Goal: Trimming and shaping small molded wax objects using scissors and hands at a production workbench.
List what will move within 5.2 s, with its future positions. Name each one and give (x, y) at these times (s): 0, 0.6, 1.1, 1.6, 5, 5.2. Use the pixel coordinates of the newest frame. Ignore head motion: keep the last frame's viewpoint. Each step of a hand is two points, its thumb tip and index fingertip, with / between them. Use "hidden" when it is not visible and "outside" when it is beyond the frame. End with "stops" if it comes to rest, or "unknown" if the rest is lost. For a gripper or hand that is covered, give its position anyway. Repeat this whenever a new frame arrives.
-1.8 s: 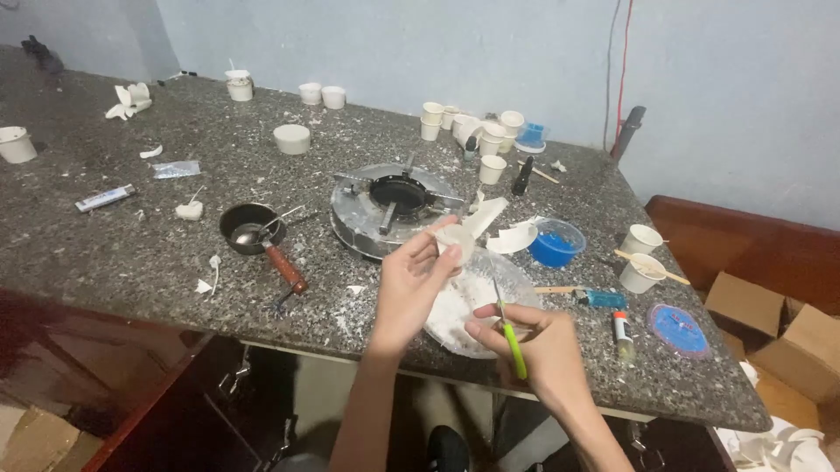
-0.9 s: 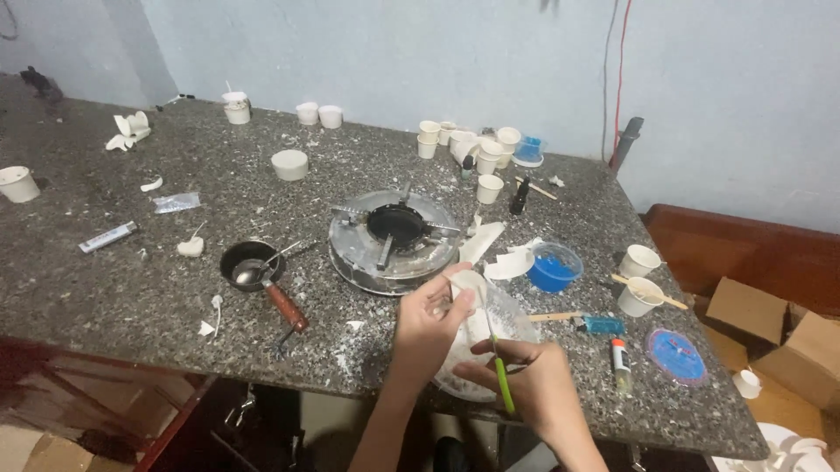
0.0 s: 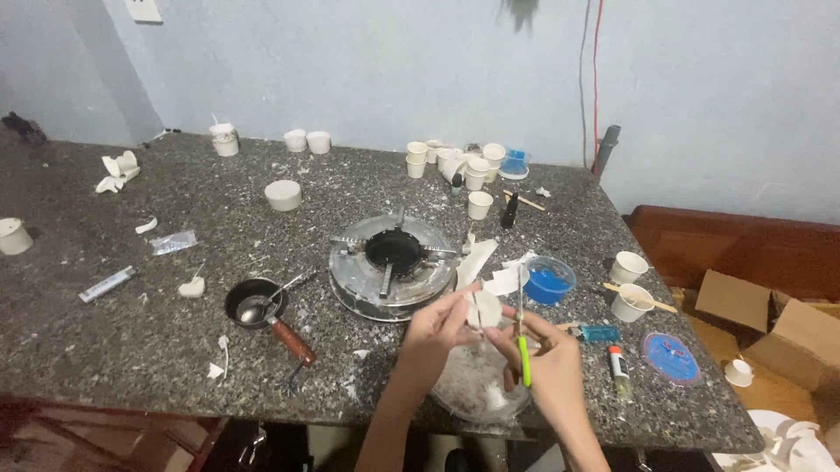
green-handled scissors: (522, 344) (516, 324) (525, 324) (524, 321) (570, 379) (527, 362)
round white molded wax piece: (483, 309) (475, 298) (489, 302) (486, 302) (182, 329) (182, 329)
left hand: (472, 306)/(486, 290) (461, 295)/(470, 272) (478, 296)/(487, 278) (471, 289)/(499, 277) (347, 277)/(363, 277) (451, 306)/(474, 297)
right hand: (490, 338)/(498, 309) (486, 310)/(483, 324) (495, 316)/(500, 331) (492, 309)/(501, 333) (535, 375)/(543, 383) (490, 352)/(501, 290)

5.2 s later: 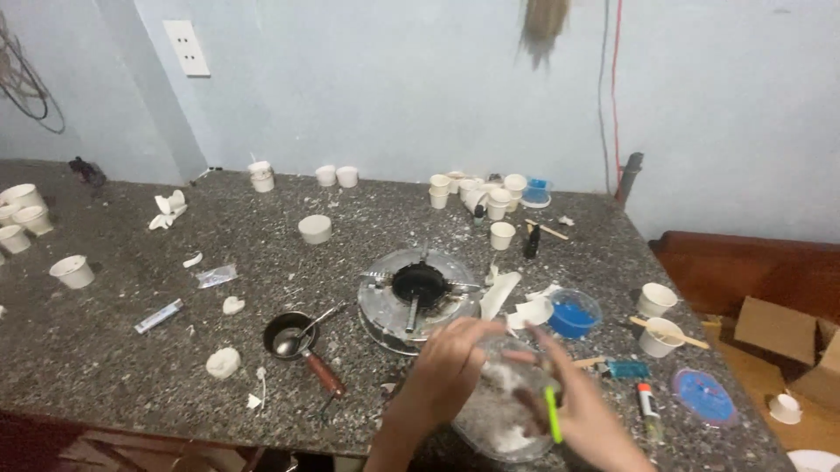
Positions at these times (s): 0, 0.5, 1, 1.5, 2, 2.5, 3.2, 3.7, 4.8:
green-handled scissors: (551, 404) (546, 357) (569, 323) (511, 339) (520, 356) (503, 333) (463, 366) (361, 423) (358, 418)
white paper cup with hardened wax: (656, 300) (656, 300) (656, 300) (656, 300) (656, 300) (656, 300) (656, 300) (656, 300) (550, 290)
left hand: (474, 348)/(497, 338) (528, 374)/(523, 322) (449, 322)/(426, 275) (440, 318)/(434, 275) (511, 330)/(491, 297) (529, 348)/(515, 314) (466, 344)/(471, 323) (375, 410)/(357, 401) (471, 354)/(452, 311)
right hand: (514, 393)/(524, 329) (537, 315)/(525, 287) (543, 291)/(542, 267) (509, 314)/(488, 295) (531, 317)/(556, 283) (499, 378)/(499, 321) (535, 396)/(533, 361) (668, 299)/(675, 286) (547, 321)/(553, 267)

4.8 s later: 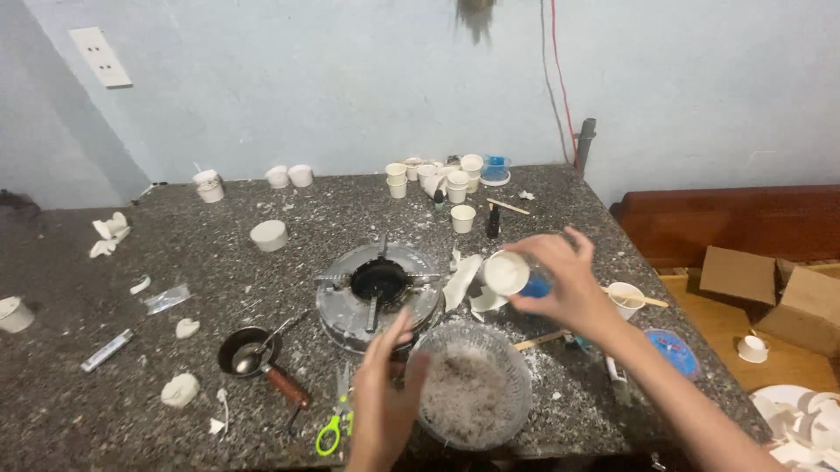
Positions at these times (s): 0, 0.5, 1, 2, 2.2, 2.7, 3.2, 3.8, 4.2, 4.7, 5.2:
green-handled scissors: (337, 420) (337, 420) (341, 399) (445, 379) (459, 364) (484, 368) (488, 380) (472, 379) (474, 385) (461, 382) (488, 391)
white paper cup with hardened wax: (505, 273) (361, 370) (284, 410) (396, 341) (423, 327) (415, 321) (425, 311) (421, 303) (421, 314) (428, 318) (429, 321)
left hand: (427, 353)/(404, 311) (388, 376)/(363, 344) (320, 406)/(280, 384) (425, 355)/(392, 316) (448, 342)/(416, 302) (434, 324)/(398, 294) (407, 289)/(442, 287) (400, 278)/(437, 275) (424, 285)/(447, 292) (421, 285)/(451, 303) (420, 293)/(447, 299)
right hand: (505, 305)/(504, 251) (384, 382)/(389, 331) (330, 431)/(344, 412) (436, 377)/(423, 368) (455, 357)/(440, 349) (494, 391)/(466, 359) (490, 388)/(473, 359) (459, 395)/(450, 382) (461, 405)/(452, 377) (455, 415)/(448, 370) (470, 416)/(467, 402)

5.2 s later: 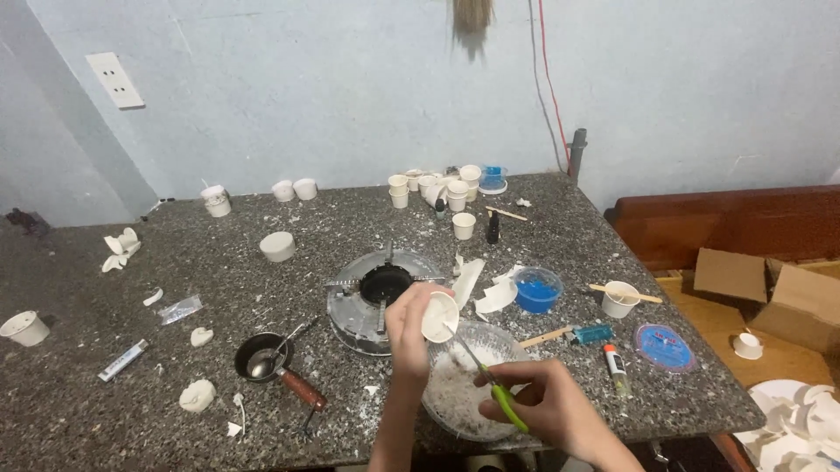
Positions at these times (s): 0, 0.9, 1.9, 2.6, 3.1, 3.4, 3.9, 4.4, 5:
green-handled scissors: (493, 383) (498, 392) (542, 359) stops
white paper cup with hardened wax: (437, 317) (424, 337) (402, 342) (393, 340) (390, 337) (398, 333) (412, 339) (418, 342) (447, 335)
torn white paper cup scraps: (487, 292) (487, 292) (487, 292) (475, 282) (465, 286) (471, 248) hidden hidden hidden
left hand: (427, 293)/(453, 299) (415, 310)/(426, 307) (400, 321)/(409, 318) (384, 317)/(399, 314) (377, 315)/(393, 311) (387, 313)/(409, 312) (395, 319)/(413, 313) (404, 320)/(422, 316) (439, 323)/(444, 303)
right hand: (478, 407)/(475, 395) (499, 429)/(487, 387) (513, 300)/(484, 287) (511, 304)/(489, 265) (476, 292)/(466, 278) (491, 255)/(484, 246) unknown

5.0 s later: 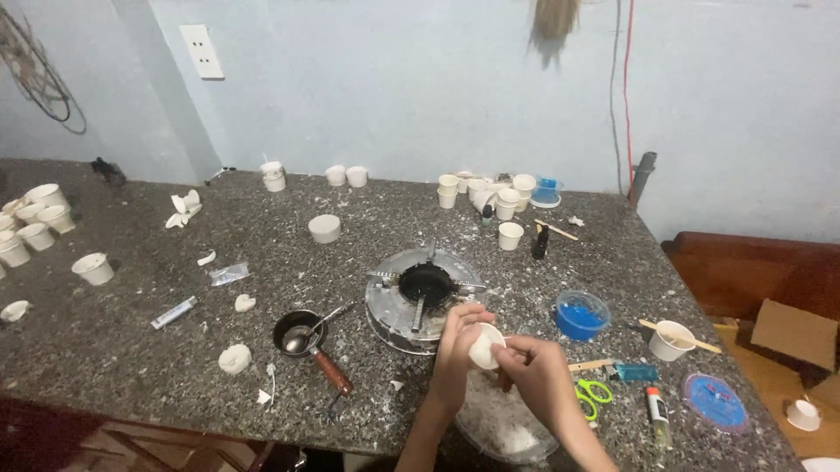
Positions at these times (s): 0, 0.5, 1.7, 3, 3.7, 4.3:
white paper cup with hardened wax: (486, 346) (486, 336) (492, 343) (489, 347) (485, 344) (495, 332)
left hand: (481, 334)/(486, 313) (477, 330)/(486, 334) (488, 329)/(489, 311) (458, 327)/(489, 324) (440, 304)/(495, 301) (504, 345)/(490, 319)
right hand: (492, 352)/(482, 359) (496, 350)/(498, 375) (499, 350)/(500, 345) (506, 348)/(522, 364) (511, 342)/(495, 356) (513, 335)/(513, 323)

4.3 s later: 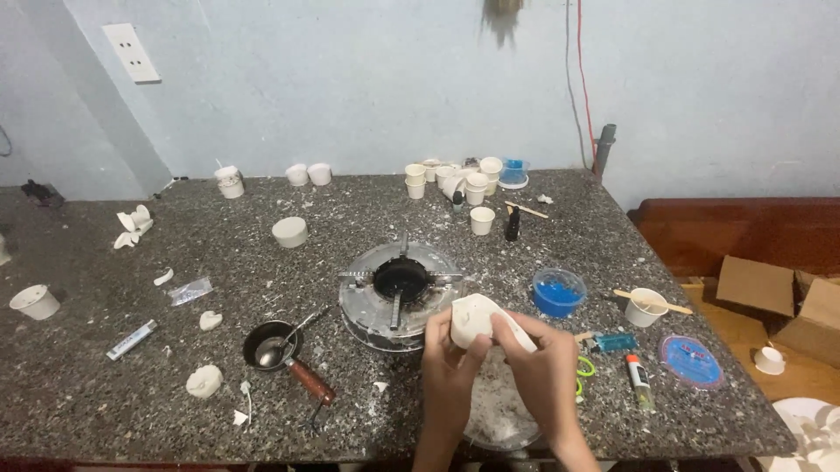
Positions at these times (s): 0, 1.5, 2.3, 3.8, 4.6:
white paper cup with hardened wax: (475, 321) (458, 327) (476, 334) (485, 356) (467, 328)
left hand: (485, 335)/(469, 309) (462, 329)/(446, 307) (453, 327)/(462, 318) (463, 341)/(490, 332) (445, 313)/(463, 297)
right hand: (494, 322)/(492, 310) (478, 342)/(482, 356) (504, 321)/(506, 364) (491, 322)/(483, 350) (471, 351)/(469, 320)

